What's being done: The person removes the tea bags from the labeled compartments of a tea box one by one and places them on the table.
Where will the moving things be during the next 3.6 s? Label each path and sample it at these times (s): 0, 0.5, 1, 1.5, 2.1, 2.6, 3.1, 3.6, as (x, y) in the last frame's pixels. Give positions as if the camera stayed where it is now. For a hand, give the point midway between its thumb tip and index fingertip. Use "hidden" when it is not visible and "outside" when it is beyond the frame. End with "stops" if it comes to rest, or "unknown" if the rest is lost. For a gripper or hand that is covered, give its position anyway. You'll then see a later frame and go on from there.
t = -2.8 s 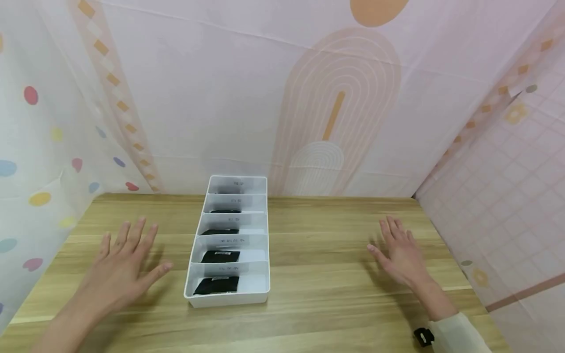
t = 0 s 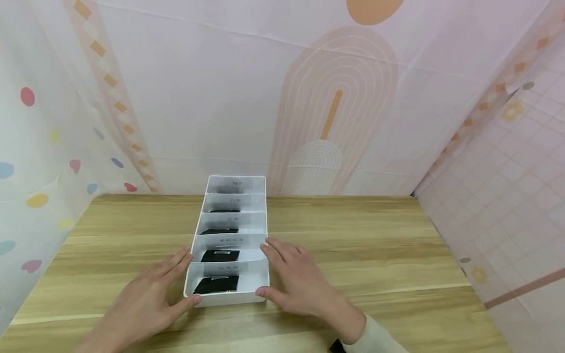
black tea bag with yellow label: (216, 284) (216, 284) (216, 284) (216, 284) (214, 285) (215, 288) (220, 287) (232, 263)
right hand: (247, 265) (229, 277) (218, 285) (213, 290) (213, 293) (214, 294) (218, 282) (231, 256)

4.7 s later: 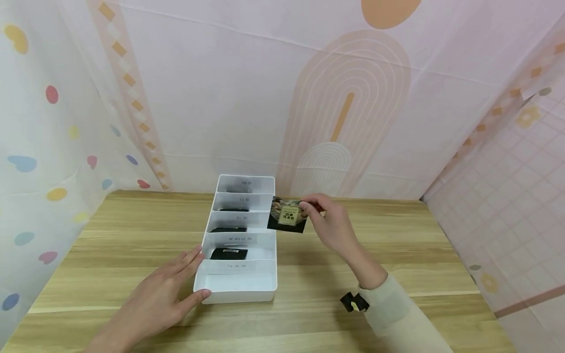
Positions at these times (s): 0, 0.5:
black tea bag with yellow label: (288, 215) (300, 212)
right hand: (287, 205) (297, 199)

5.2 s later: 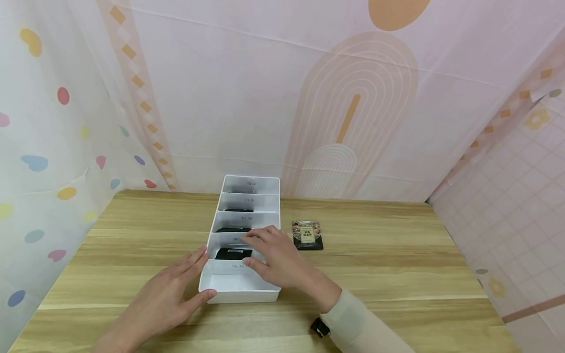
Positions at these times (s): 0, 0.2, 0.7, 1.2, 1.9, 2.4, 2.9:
black tea bag with teal label: (233, 253) (233, 253) (233, 253) (232, 254) (233, 258) (233, 255) (244, 247)
right hand: (229, 247) (224, 250) (223, 255) (224, 263) (226, 262) (227, 254) (239, 239)

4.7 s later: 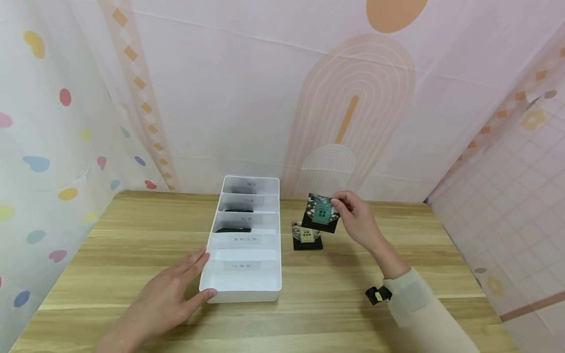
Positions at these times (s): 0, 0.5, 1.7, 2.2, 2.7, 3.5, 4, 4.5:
black tea bag with teal label: (321, 213) (335, 214) (344, 228) (346, 234) (346, 234) (345, 235) (343, 240) (343, 240)
right hand: (318, 201) (329, 202) (336, 216) (337, 221) (336, 223) (335, 223) (341, 222) (343, 216)

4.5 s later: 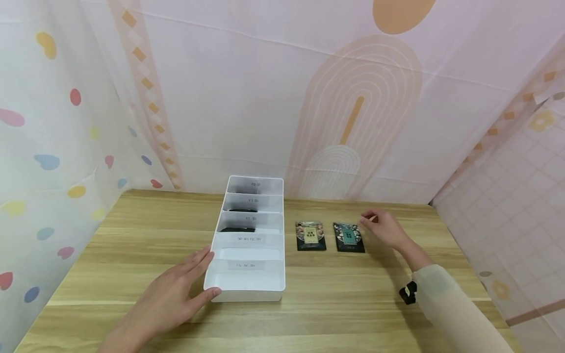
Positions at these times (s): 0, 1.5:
right hand: (347, 217) (302, 205)

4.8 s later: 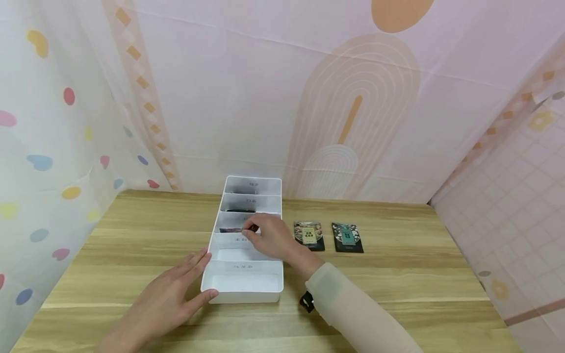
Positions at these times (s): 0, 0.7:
black tea bag with red label: (237, 229) (247, 223)
right hand: (230, 232) (243, 218)

